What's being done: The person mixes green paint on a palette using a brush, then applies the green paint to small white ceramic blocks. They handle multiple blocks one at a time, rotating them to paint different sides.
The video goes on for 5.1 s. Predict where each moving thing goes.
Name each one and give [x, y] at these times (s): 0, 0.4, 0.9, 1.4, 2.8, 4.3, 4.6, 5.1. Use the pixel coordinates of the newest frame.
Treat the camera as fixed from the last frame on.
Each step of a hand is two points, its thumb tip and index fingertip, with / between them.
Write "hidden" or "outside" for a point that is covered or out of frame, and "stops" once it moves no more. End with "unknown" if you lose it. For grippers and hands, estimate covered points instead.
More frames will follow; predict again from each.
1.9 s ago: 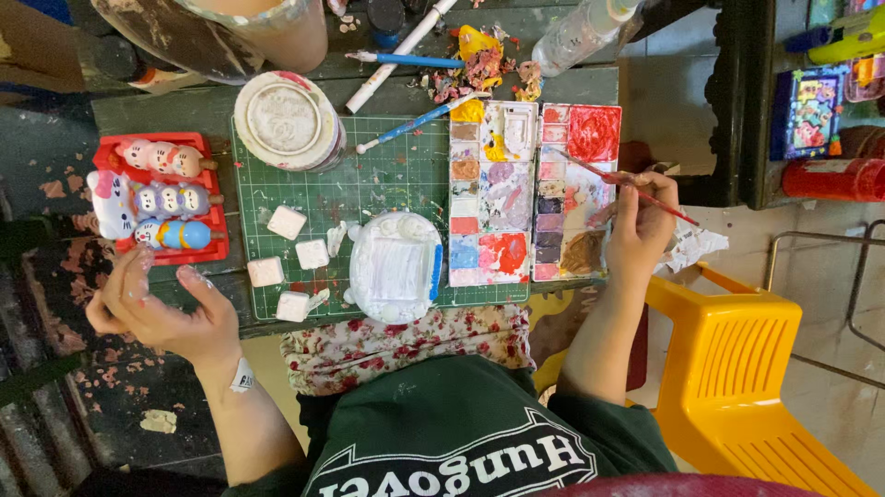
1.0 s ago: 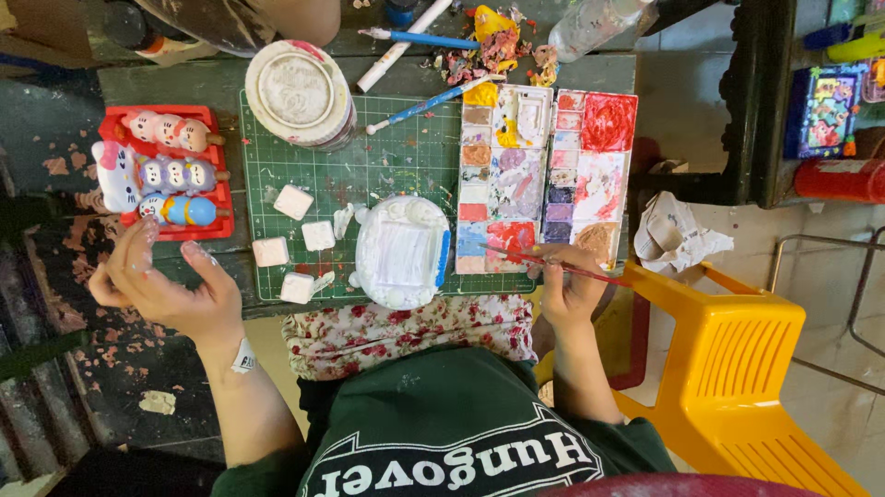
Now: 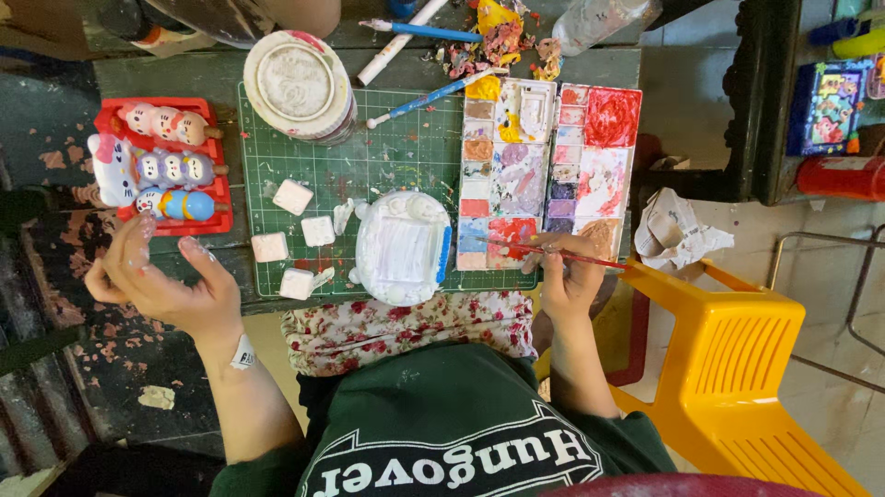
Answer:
red-handled paintbrush: [550, 251] [558, 252] [641, 244] [660, 170] [672, 209] [672, 229] [668, 230] [666, 234]
left hand: [181, 233]/[151, 223] [182, 233]/[152, 223] [182, 237]/[153, 223] [186, 236]/[154, 222] outside outside outside outside
right hand: [551, 251]/[553, 243] [558, 250]/[558, 245] [626, 230]/[624, 228] [663, 167]/[666, 163] [678, 205]/[684, 211] [681, 233]/[688, 229] [678, 234]/[685, 230] [674, 236]/[679, 232]

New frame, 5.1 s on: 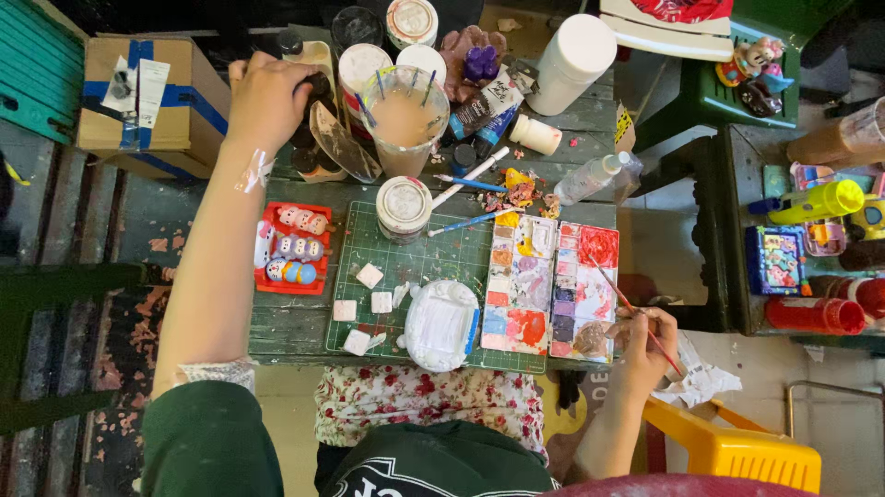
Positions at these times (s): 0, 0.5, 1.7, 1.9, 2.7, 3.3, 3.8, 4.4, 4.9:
red-handled paintbrush: [636, 315] [634, 312] [645, 363] [646, 386] [560, 461] [546, 455] [480, 439] [479, 428] [502, 297]
small green paint jar: hidden hidden hidden [305, 196] [510, 464] [473, 442] [417, 425] [410, 433] [388, 411]
black jar cap: hidden hidden hidden [292, 146] [524, 416] [492, 395] [440, 381] [442, 372] [464, 268]
left hand: [318, 80]/[324, 57] [320, 173]/[313, 142] [352, 186]/[332, 154] [334, 176]/[298, 149] [514, 480]/[505, 449] [475, 447]/[469, 441] [405, 399]/[413, 428] [417, 453]/[415, 427] [367, 403]/[387, 397]
right hand: [642, 316]/[645, 314] [638, 311]/[642, 308] [646, 356]/[646, 349] [648, 382]/[629, 371] [544, 446]/[544, 454] [496, 457]/[535, 455] [434, 460]/[454, 471] [431, 439]/[467, 426] [452, 319]/[478, 317]

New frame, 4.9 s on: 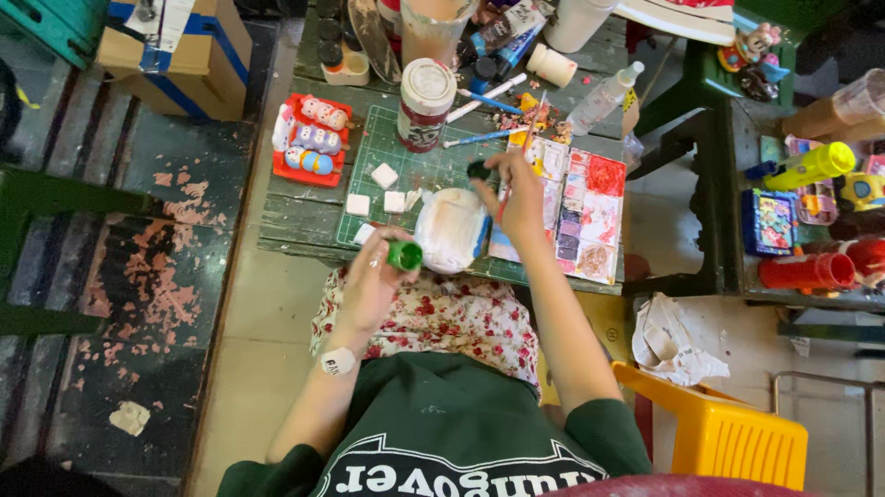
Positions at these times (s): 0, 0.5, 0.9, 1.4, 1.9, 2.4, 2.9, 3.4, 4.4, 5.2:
red-handled paintbrush: [523, 155] [594, 279] [527, 336] [500, 330] [508, 324] [547, 289] [650, 212] [643, 202] [655, 233] [505, 340]
small green paint jar: [404, 255] [415, 283] [424, 278] [430, 278] [429, 277] [424, 273] [418, 267] [418, 269] [429, 272] [441, 283]
left hand: [385, 244]/[404, 241] [399, 259]/[419, 258] [408, 252]/[428, 263] [416, 251]/[435, 265] [415, 251]/[434, 263] [403, 248]/[425, 258] [398, 243]/[421, 249] [400, 244]/[420, 250] [408, 255]/[429, 251] [425, 269]/[444, 266]
right hand: [471, 182]/[498, 172] [614, 288]/[588, 255] [519, 333]/[520, 323] [482, 311]/[484, 312] [491, 309]/[492, 308] [572, 284]/[557, 284] [652, 199]/[648, 199] [643, 185]/[641, 188] [656, 226]/[653, 224] [474, 312]/[484, 307]

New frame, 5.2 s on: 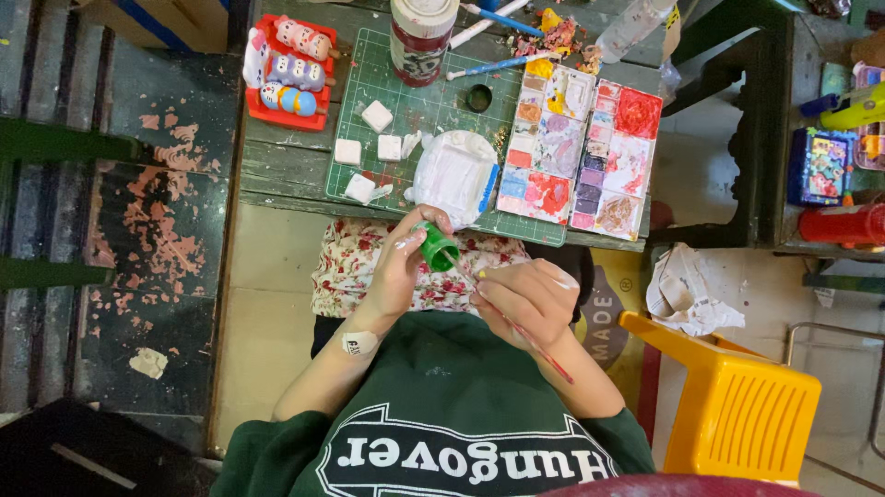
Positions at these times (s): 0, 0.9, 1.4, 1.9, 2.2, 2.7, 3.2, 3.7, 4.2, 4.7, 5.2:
red-handled paintbrush: [509, 320] [528, 312] [550, 267] [685, 178] [696, 116] [683, 110] [690, 110] [690, 116] stops
small green paint jar: [437, 248] [439, 247] [439, 246] [453, 197] [477, 132] [469, 100] stops
left hand: [419, 232]/[442, 228] [422, 232]/[444, 227] [422, 229]/[444, 225] [438, 183]/[455, 181] [461, 116]/[476, 118] [455, 76]/[471, 87] stops
right hand: [473, 285]/[484, 282] [491, 277]/[502, 277] [533, 259]/[538, 255] [675, 166]/[676, 165] [682, 109]/[687, 108] [677, 103]/[682, 100] [679, 100]/[681, 99] [678, 106]/[682, 104] stops

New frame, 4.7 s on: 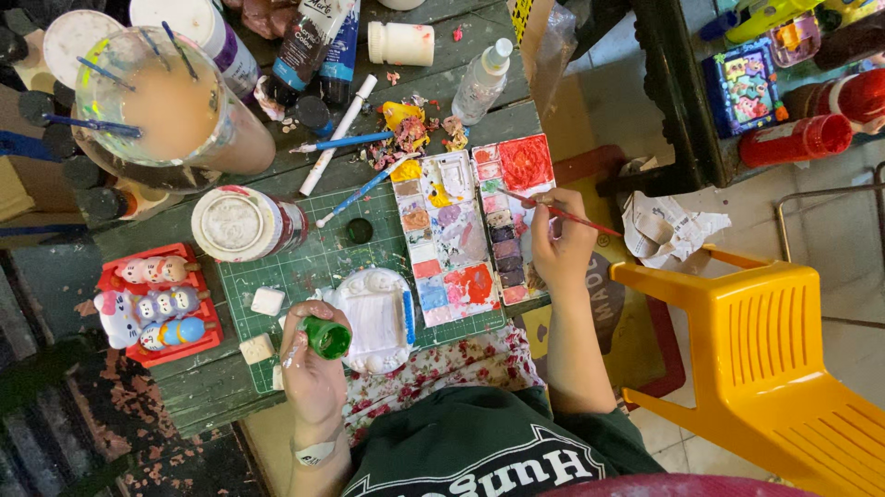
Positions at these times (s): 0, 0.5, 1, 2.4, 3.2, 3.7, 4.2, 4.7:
red-handled paintbrush: [556, 213] [562, 211] [556, 214] [557, 212] [570, 203] [569, 198] stops
small green paint jar: [326, 337] [328, 337] [324, 338] [230, 342] [263, 335] [271, 333] stops
left hand: [299, 331]/[324, 317] [300, 332]/[325, 317] [296, 333]/[321, 318] [217, 363]/[213, 333] [243, 354]/[243, 324] [250, 351]/[245, 320] [253, 351]/[250, 319] [257, 350]/[251, 320]

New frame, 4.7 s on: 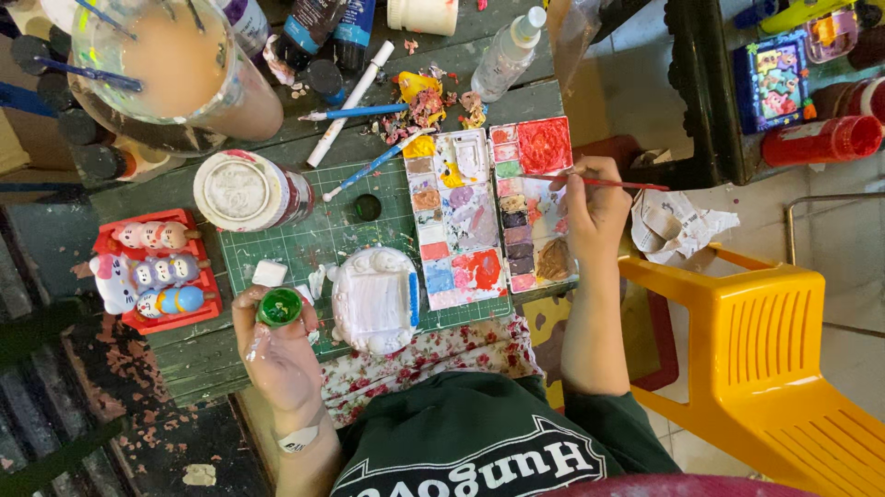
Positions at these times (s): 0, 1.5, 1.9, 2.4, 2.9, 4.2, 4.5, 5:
red-handled paintbrush: [595, 181] [588, 186] [588, 190] [584, 189] [599, 186] [592, 202] [584, 215] [529, 307]
left hand: [260, 325]/[254, 293] [263, 324]/[258, 292] [264, 328]/[260, 293] [269, 326]/[265, 293] [270, 325]/[266, 290] [262, 330]/[258, 296] [261, 334]/[258, 299] [253, 344]/[253, 311]
right hand: [575, 174]/[576, 170] [578, 183]/[583, 178] [578, 192]/[582, 185] [578, 187]/[579, 183] [582, 183]/[582, 177] [590, 198]/[583, 194] [587, 210]/[584, 205] [522, 303]/[523, 299]

